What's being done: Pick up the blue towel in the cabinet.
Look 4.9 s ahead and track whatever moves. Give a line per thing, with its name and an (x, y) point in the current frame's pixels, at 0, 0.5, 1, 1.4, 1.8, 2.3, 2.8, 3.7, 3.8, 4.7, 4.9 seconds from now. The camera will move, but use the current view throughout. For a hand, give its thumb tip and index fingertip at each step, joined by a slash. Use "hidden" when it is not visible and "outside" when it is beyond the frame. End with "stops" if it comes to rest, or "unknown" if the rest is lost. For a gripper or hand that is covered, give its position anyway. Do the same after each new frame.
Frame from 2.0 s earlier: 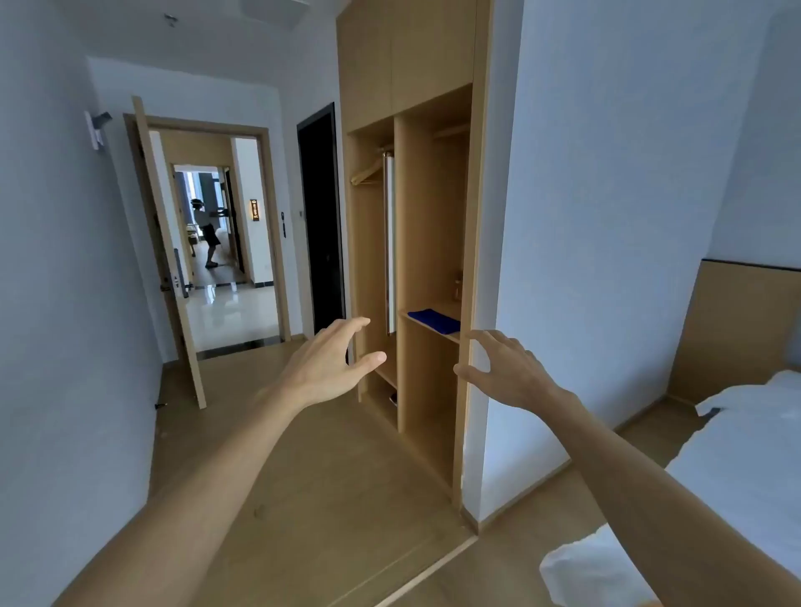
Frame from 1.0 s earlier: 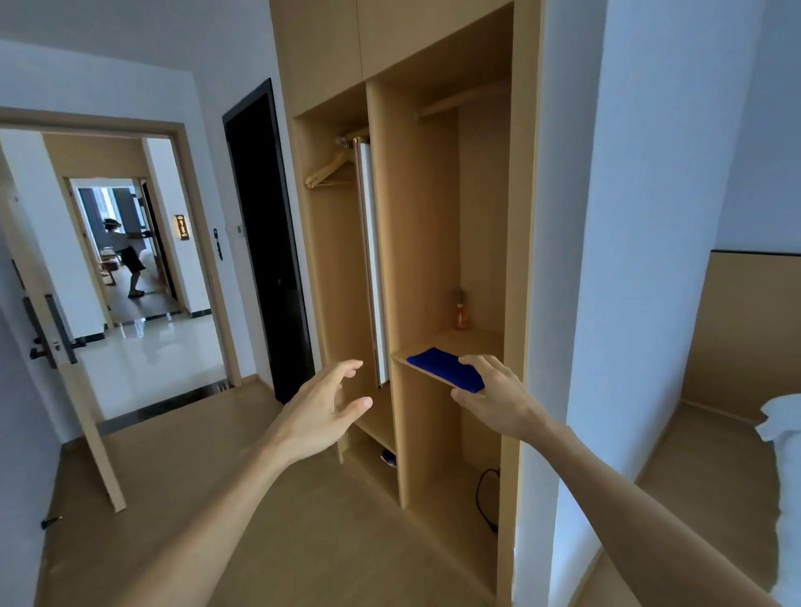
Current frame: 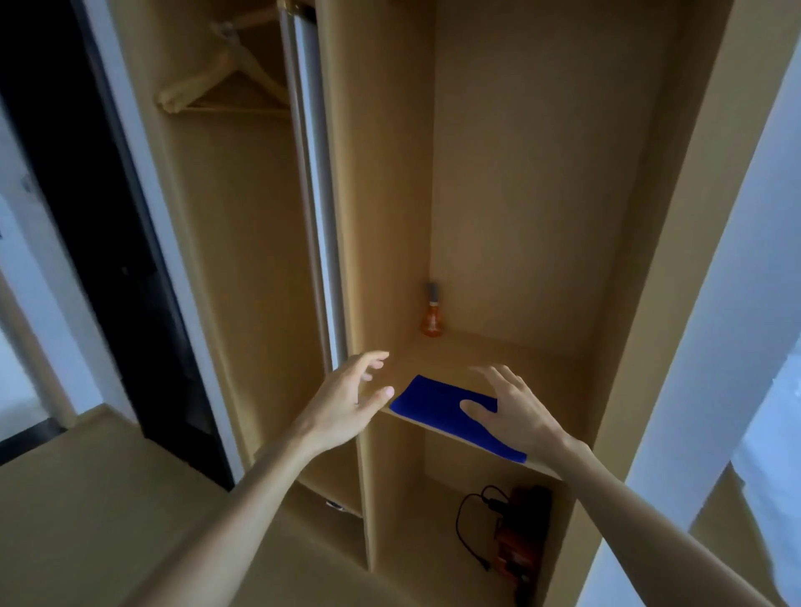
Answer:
blue towel: (448, 412) (448, 412) (448, 412) (461, 411) (459, 426) (456, 401) (449, 379) (463, 346) (464, 349) (402, 346) (353, 343)
left hand: (389, 386)/(388, 351) (423, 350)/(424, 330) (444, 375)/(444, 363) (442, 411)/(442, 387) (401, 435)/(432, 402) (422, 368)/(426, 370) (448, 341)/(461, 361) (446, 324)/(459, 328) (443, 319)/(459, 329) (373, 318)/(384, 312) (331, 312)/(336, 310)
right hand: (464, 398)/(469, 363) (479, 366)/(489, 346) (481, 386)/(492, 375) (461, 411)/(489, 402) (482, 462)/(483, 414) (505, 398)/(503, 394) (448, 349)/(451, 361) (484, 344)/(478, 354) (484, 343)/(487, 347) (421, 322)/(413, 320) (352, 326)/(354, 328)

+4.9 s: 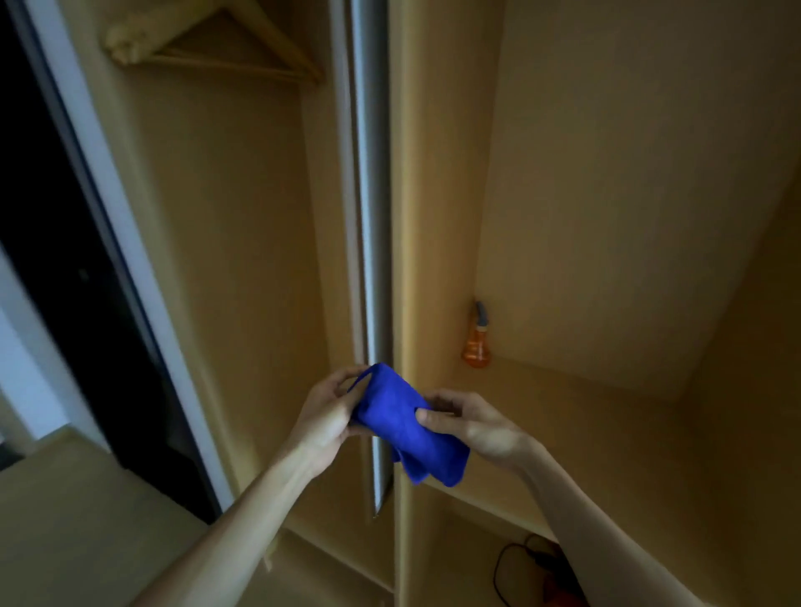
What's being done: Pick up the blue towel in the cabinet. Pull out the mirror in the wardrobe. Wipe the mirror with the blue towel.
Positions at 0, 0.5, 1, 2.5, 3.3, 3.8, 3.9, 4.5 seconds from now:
blue towel: (405, 426) (175, 389) (188, 300) (113, 278) (200, 276) (184, 264) (174, 253) (178, 201)
framed rectangular mirror: (373, 238) (373, 238) (363, 204) (209, 236) (186, 178) (241, 166) (216, 68) (216, 68)
left hand: (372, 381)/(379, 377) (147, 374)/(209, 348) (173, 262)/(227, 271) (150, 232)/(194, 257) (226, 227)/(281, 243) (224, 222)/(263, 213) (235, 219)/(245, 203) (225, 142)/(256, 123)
right hand: (414, 411)/(408, 405) (213, 366)/(238, 369) (300, 227)/(308, 220) (259, 212)/(253, 246) (419, 199)/(423, 282) (494, 215)/(464, 242) (476, 227)/(487, 218) (237, 190)/(286, 206)

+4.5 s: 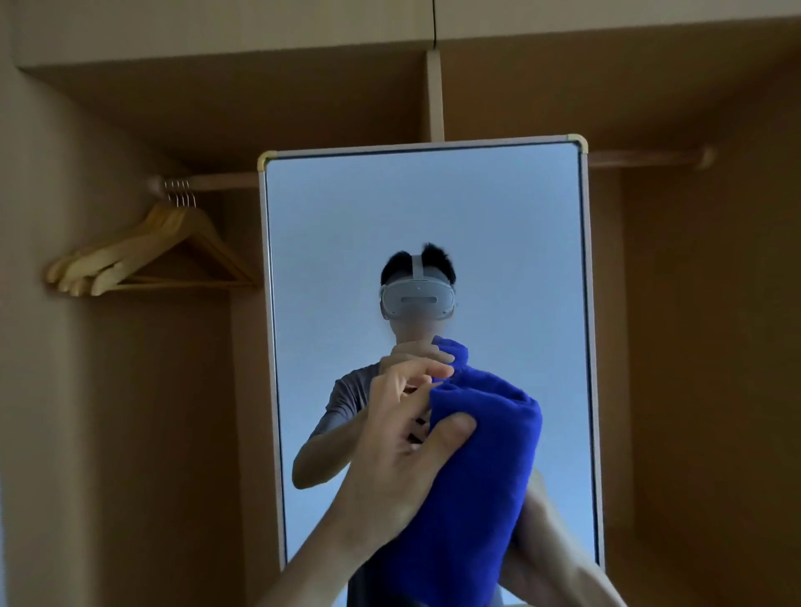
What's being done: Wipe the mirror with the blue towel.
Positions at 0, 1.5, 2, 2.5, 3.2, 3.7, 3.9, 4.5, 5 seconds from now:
blue towel: (469, 494) (441, 280) (410, 201) (458, 137) (296, 173) (318, 192) (289, 285) (362, 239) (403, 322)
left hand: (467, 412)/(479, 386) (264, 211)/(323, 237) unknown
right hand: (454, 453)/(428, 446) (464, 291)/(446, 248) (408, 214)/(431, 155) (448, 149)/(475, 92) (309, 189)/(293, 133) (345, 203)/(320, 150) (299, 293)/(286, 247) (375, 254)/(369, 202) (443, 314)/(405, 290)

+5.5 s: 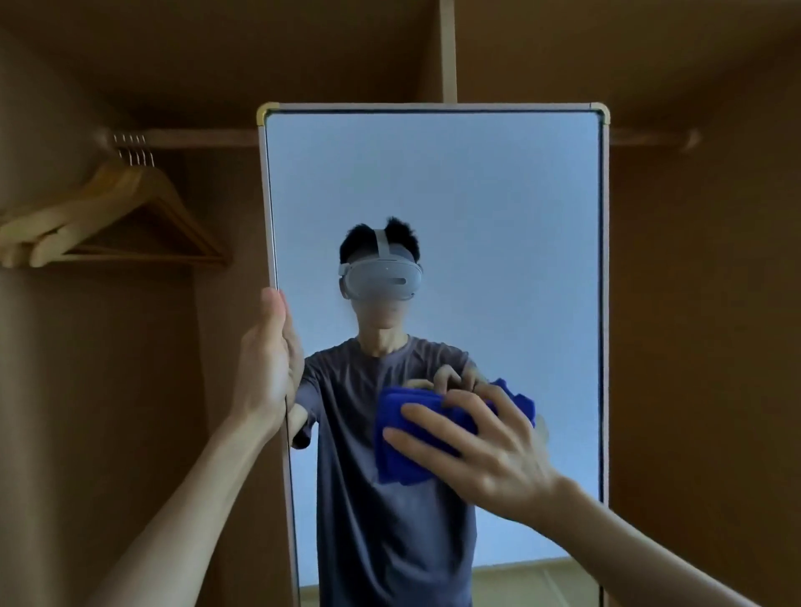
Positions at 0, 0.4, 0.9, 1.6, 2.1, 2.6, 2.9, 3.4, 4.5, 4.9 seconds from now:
blue towel: (423, 432) (515, 232) (521, 303) (529, 397) (480, 536) (484, 365) (422, 496) (379, 442) (325, 409) (325, 598)
right hand: (428, 422)/(396, 413) (536, 246)/(535, 197) unknown

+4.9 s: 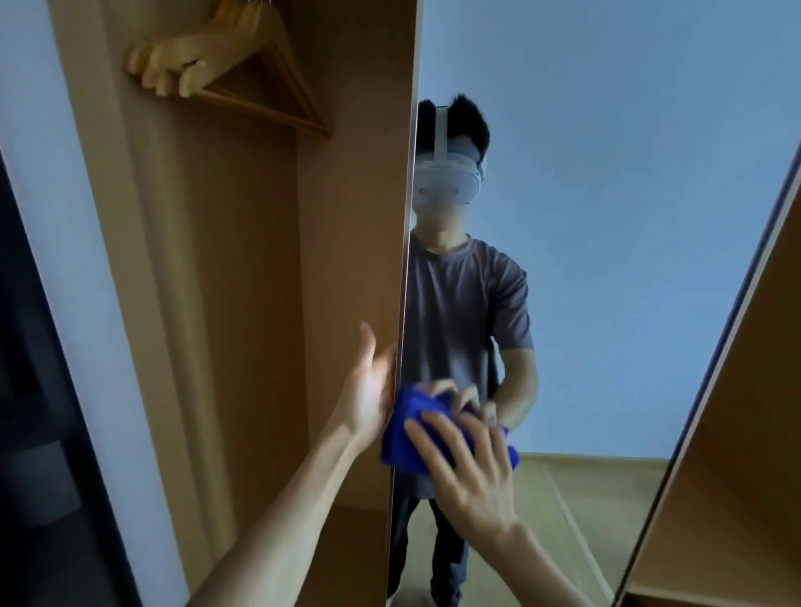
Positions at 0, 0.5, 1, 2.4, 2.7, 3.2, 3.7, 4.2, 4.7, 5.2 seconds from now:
blue towel: (419, 432) (433, 368) (474, 392) (627, 410) (633, 431) (661, 425) (653, 406) (639, 458) (593, 519) (522, 581)
left hand: (367, 321)/(417, 341) (370, 366)/(422, 372) (402, 397)/(405, 389) (408, 369)/(421, 376) (405, 366)/(410, 364) (409, 364)/(406, 361) (408, 370)/(416, 368) (403, 369)/(419, 401) (409, 475)/(397, 494) (401, 489)/(410, 517)
right hand: (439, 440)/(418, 414) (463, 372)/(441, 341) (500, 399)/(482, 374) (659, 434)/(655, 390) (655, 455)/(663, 418) (692, 444)/(687, 404) (671, 440)/(690, 388) (653, 493)/(676, 444) (624, 546)/(626, 511) (547, 584)/(527, 568)

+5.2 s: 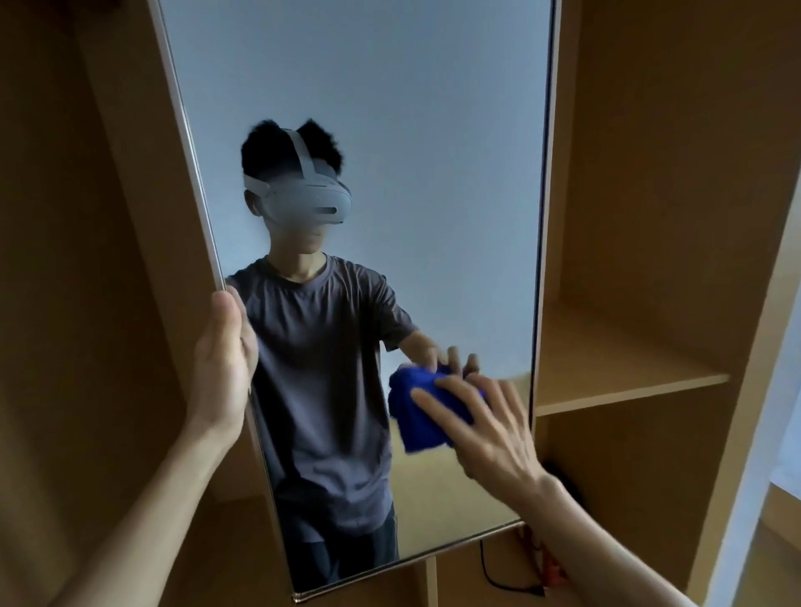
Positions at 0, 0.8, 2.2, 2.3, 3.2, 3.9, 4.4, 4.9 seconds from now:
blue towel: (425, 407) (373, 448) (304, 503) (294, 479) (322, 445) (414, 381) (402, 502) (419, 541)
left hand: (221, 289)/(249, 336) (233, 349)/(257, 375) (209, 425)/(284, 395) (212, 430)/(287, 406) (261, 498)/(313, 502) (284, 508)/(284, 540) (282, 508)/(290, 538) (278, 517)/(285, 541)
right hand: (456, 409)/(424, 380) (397, 439)/(354, 426) (317, 496)/(281, 483) (315, 464)/(272, 455) (341, 450)/(324, 424) (431, 395)/(427, 357) (415, 489)/(393, 482) (425, 528)/(404, 527)

